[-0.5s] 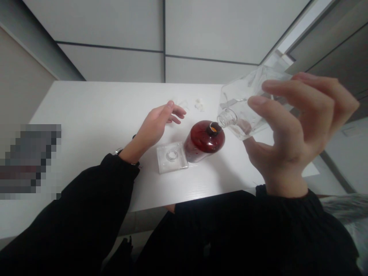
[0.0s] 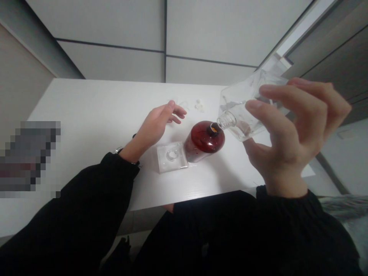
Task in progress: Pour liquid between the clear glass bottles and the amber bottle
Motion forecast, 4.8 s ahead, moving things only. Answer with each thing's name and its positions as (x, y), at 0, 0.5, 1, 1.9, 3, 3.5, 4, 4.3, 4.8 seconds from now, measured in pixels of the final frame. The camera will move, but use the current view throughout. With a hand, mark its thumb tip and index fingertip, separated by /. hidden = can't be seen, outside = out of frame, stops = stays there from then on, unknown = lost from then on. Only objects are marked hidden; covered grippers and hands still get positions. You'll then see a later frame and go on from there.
clear square glass bottle: (248, 103) (249, 103) (251, 100) (259, 96) (268, 89) (263, 90) (256, 97) (251, 98) (244, 100)
right hand: (251, 120)/(240, 107) (256, 121)/(240, 106) (261, 120)/(240, 104) (267, 117)/(246, 102) (264, 107)/(268, 96) (263, 107)/(260, 98) (257, 122)/(242, 104) (252, 122)/(237, 107) (245, 127)/(232, 112)

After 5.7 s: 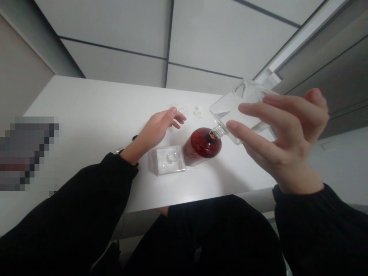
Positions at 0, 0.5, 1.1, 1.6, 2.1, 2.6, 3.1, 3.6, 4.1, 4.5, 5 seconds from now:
left hand: (178, 102)/(185, 122) (181, 108)/(187, 118) (244, 95)/(242, 104) (232, 94)/(237, 94) (221, 93)/(230, 106) (221, 95)/(230, 102) (220, 96)/(229, 97) (223, 94)/(231, 93) (223, 94)/(231, 93) (220, 95)/(230, 93) (218, 100)/(227, 96)
right hand: (237, 127)/(228, 124) (233, 126)/(223, 121) (235, 124)/(220, 132) (247, 135)/(245, 138) (253, 135)/(247, 132) (243, 135)/(233, 145) (249, 135)/(234, 155) (241, 136)/(234, 161) stops

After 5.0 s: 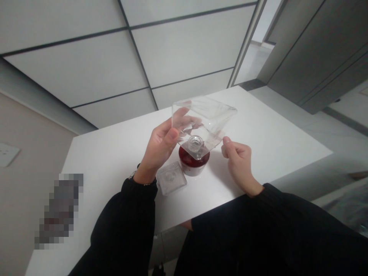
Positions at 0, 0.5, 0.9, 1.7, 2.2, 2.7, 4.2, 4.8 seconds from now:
clear square glass bottle: (202, 126) (202, 126) (202, 126) (202, 126) (201, 127) (200, 128) (198, 124) (198, 118)
left hand: (172, 128)/(191, 112) (171, 131)/(188, 114) (170, 133)/(190, 115) (170, 133)/(190, 114) (169, 135)/(189, 115) (169, 139)/(185, 112) (174, 131)/(189, 109) (185, 114)/(188, 106)
right hand: (224, 137)/(234, 160) (224, 137)/(233, 160) (224, 138)/(232, 159) (223, 138)/(232, 160) (223, 138)/(232, 160) (223, 138)/(233, 160) (227, 135)/(232, 156) (202, 138)/(199, 85)

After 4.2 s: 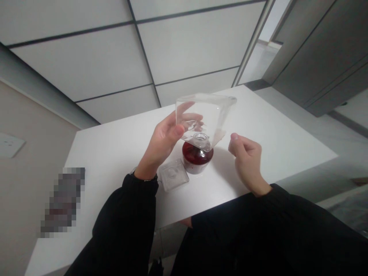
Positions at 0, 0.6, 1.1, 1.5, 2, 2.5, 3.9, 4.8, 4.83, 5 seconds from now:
clear square glass bottle: (204, 120) (204, 115) (229, 117) (224, 135) (237, 139) stops
clear square glass bottle: (174, 175) (174, 175) (174, 175) (174, 176) (168, 175) (145, 154) (155, 145) (159, 145) stops
round amber bottle: (197, 156) (197, 156) (197, 156) (197, 156) (197, 156) (197, 158) (186, 171) stops
left hand: (180, 127)/(194, 105) (191, 110)/(193, 103) (160, 131)/(160, 122) (180, 188)/(159, 160) (176, 186)/(157, 165) (155, 168)/(134, 139) (159, 153)/(149, 127) (161, 153)/(152, 130) (159, 153)/(152, 130) (155, 152)/(153, 131)
right hand: (232, 133)/(236, 155) (208, 135)/(207, 81) (244, 102)/(229, 110) (233, 121)/(228, 134) (269, 129)/(252, 126) (185, 173)/(198, 136) (216, 148)/(199, 148) (222, 144)/(203, 153) stops

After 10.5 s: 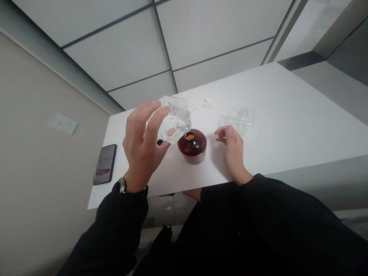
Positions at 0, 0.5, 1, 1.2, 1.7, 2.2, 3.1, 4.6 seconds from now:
right hand: (229, 125)/(215, 136) (230, 125)/(215, 136) (230, 124)/(215, 136) (231, 125)/(215, 136) (230, 125)/(215, 136) (230, 125)/(215, 136) (230, 124)/(216, 136) (211, 137)/(228, 149)

